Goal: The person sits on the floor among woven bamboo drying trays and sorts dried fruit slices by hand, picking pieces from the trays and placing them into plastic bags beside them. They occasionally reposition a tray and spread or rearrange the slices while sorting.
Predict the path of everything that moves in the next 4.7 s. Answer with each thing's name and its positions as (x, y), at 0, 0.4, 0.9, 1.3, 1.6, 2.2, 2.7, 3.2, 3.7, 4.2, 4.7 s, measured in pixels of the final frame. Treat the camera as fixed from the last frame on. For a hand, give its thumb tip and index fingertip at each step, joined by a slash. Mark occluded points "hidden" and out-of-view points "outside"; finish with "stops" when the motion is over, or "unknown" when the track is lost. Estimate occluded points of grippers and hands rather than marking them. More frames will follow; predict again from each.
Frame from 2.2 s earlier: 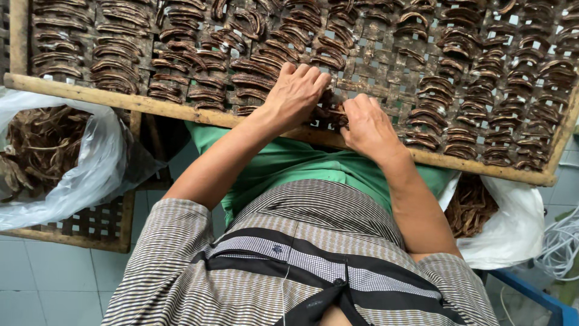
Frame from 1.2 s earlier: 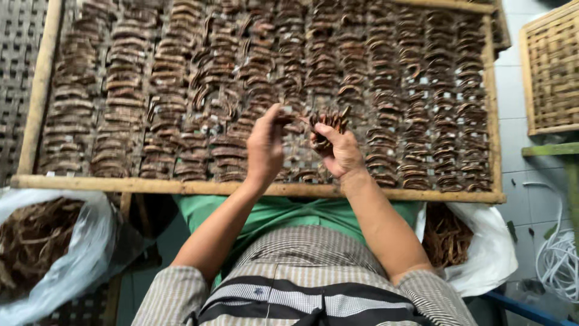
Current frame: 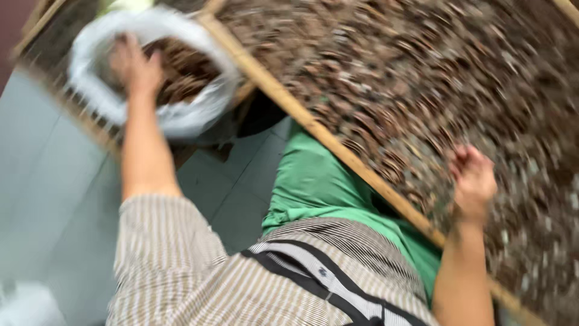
bunch of dried fruit slices: hidden hidden hidden hidden hidden hidden hidden hidden (397, 125) (391, 130) (360, 100)
left hand: (160, 42)/(120, 15) (235, 52)/(232, 36) (412, 120)/(416, 113) (406, 112)/(419, 107) (418, 116)/(433, 110) (417, 113)/(425, 108) (405, 112)/(416, 114) (393, 121)/(407, 116) (391, 116)/(404, 111) (385, 123)/(397, 117) (355, 103)/(364, 93)
right hand: (480, 161)/(472, 146) (430, 147)/(435, 139) (441, 142)/(444, 139) (440, 139)/(449, 133) (437, 142)/(448, 132) (435, 152)/(438, 140) (439, 153)/(439, 148) (479, 174)/(480, 168) (411, 173)/(412, 158) (411, 168)/(411, 163) (380, 129)/(388, 114)

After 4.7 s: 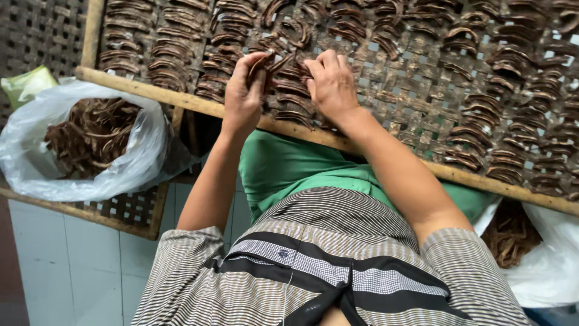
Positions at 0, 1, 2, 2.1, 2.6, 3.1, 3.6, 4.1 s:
bunch of dried fruit slices: (267, 65) (236, 83) (264, 64) (263, 63) (236, 40) (258, 56) (276, 51) (240, 46)
left hand: (264, 71)/(267, 56) (254, 81)/(240, 77) (257, 69)/(261, 58) (258, 67)/(260, 58) (233, 43)/(235, 21) (254, 54)/(254, 47) (268, 53)/(283, 35) (238, 50)/(236, 40)
right hand: (310, 80)/(308, 62) (293, 83)/(289, 69) (352, 110)/(345, 103) (366, 95)/(366, 87) (365, 134)/(368, 129) (357, 136)/(348, 118) (334, 134)/(329, 124) (302, 27)/(298, 8)

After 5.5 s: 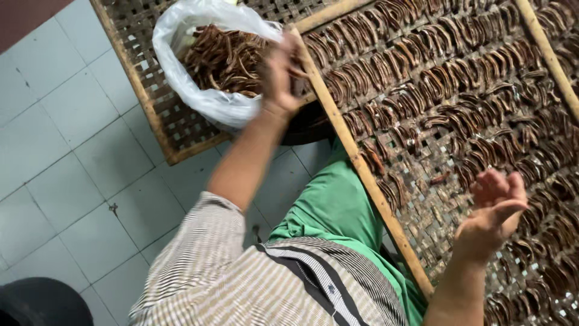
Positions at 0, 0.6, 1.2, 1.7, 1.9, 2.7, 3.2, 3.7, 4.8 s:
bunch of dried fruit slices: hidden hidden hidden (395, 148) (390, 140) (380, 135) (377, 133) (373, 129) (368, 132)
left hand: (281, 36)/(294, 40) (314, 66)/(310, 36) (395, 138)/(402, 134) (392, 142)/(400, 140) (381, 134)/(398, 134) (388, 120)/(396, 119) (378, 130)/(385, 123) (365, 122)/(383, 116) (356, 132)/(377, 121)
right hand: (522, 208)/(508, 174) (393, 181)/(399, 176) (416, 141)/(426, 133) (438, 162)/(442, 152) (438, 193)/(441, 175) (373, 154)/(382, 149) (366, 159)/(374, 149) (358, 165)/(360, 155) (391, 199)/(391, 191)

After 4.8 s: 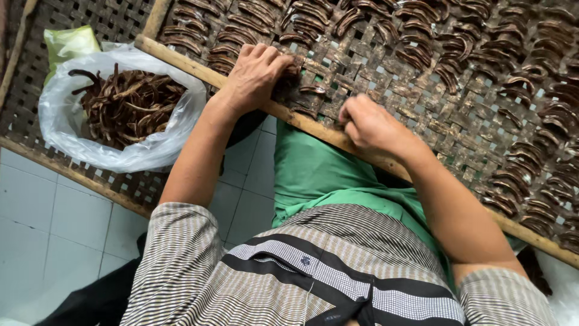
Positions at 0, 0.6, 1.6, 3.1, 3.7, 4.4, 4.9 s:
bunch of dried fruit slices: (288, 76) (280, 89) (274, 74) (221, 81) (293, 36) (93, 104) hidden
left hand: (277, 84)/(287, 59) (268, 89)/(277, 76) (263, 69)/(269, 56) (221, 73)/(219, 57) (274, 22)/(309, 18) (101, 87)/(89, 92) (177, 89)/(126, 73)
right hand: (349, 124)/(344, 117) (346, 138)/(341, 127) (296, 80)/(288, 65) (269, 97)/(263, 83) (285, 35)/(298, 8) (295, 114)/(297, 108) (346, 79)/(350, 72)

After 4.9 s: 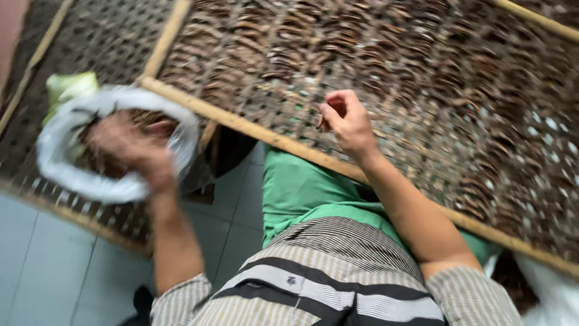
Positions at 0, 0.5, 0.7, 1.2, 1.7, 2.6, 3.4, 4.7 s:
bunch of dried fruit slices: hidden hidden hidden hidden hidden hidden (496, 186) (513, 202)
left hand: (170, 123)/(124, 110) (175, 130)/(173, 123) (135, 129)/(103, 118) (133, 133)/(82, 125) (380, 129)/(386, 118) (472, 165)/(469, 159) (467, 193)/(488, 171) (502, 189)/(512, 178)
right hand: (319, 108)/(322, 103) (325, 142)/(320, 130) (375, 138)/(375, 129) (484, 147)/(488, 141) (491, 175)/(491, 169) (468, 174)/(474, 164) (503, 199)/(513, 191) (502, 198)/(498, 189)

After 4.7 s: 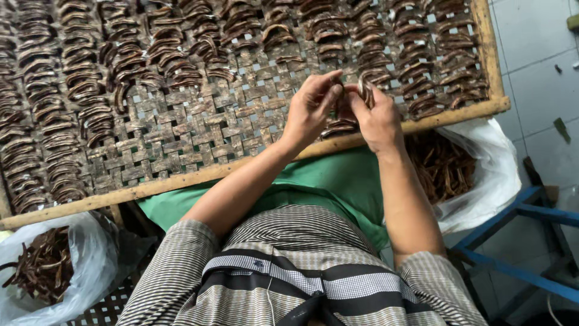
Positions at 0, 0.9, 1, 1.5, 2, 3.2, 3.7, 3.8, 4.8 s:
bunch of dried fruit slices: (362, 92) (377, 86) (373, 83) (409, 65) (371, 78) (370, 61) (370, 55) (370, 55) (363, 101)
bunch of dried fruit slices: (337, 95) (336, 107) (339, 106) (330, 91) (329, 90) (353, 102) (318, 79) (316, 80) (302, 78)
left hand: (338, 91)/(340, 74) (335, 103)/(338, 98) (333, 114)/(339, 104) (335, 93)/(336, 81) (340, 87)/(335, 83) (362, 126)/(353, 103) (328, 72)/(323, 67) (324, 70)/(320, 67) (310, 67)/(301, 60)
right hand: (350, 96)/(344, 89) (388, 79)/(380, 73) (385, 80)/(372, 75) (403, 68)/(402, 65) (365, 78)/(363, 73) (375, 67)/(382, 54) (379, 58)/(381, 40) (379, 62)/(381, 45) (378, 94)/(365, 80)

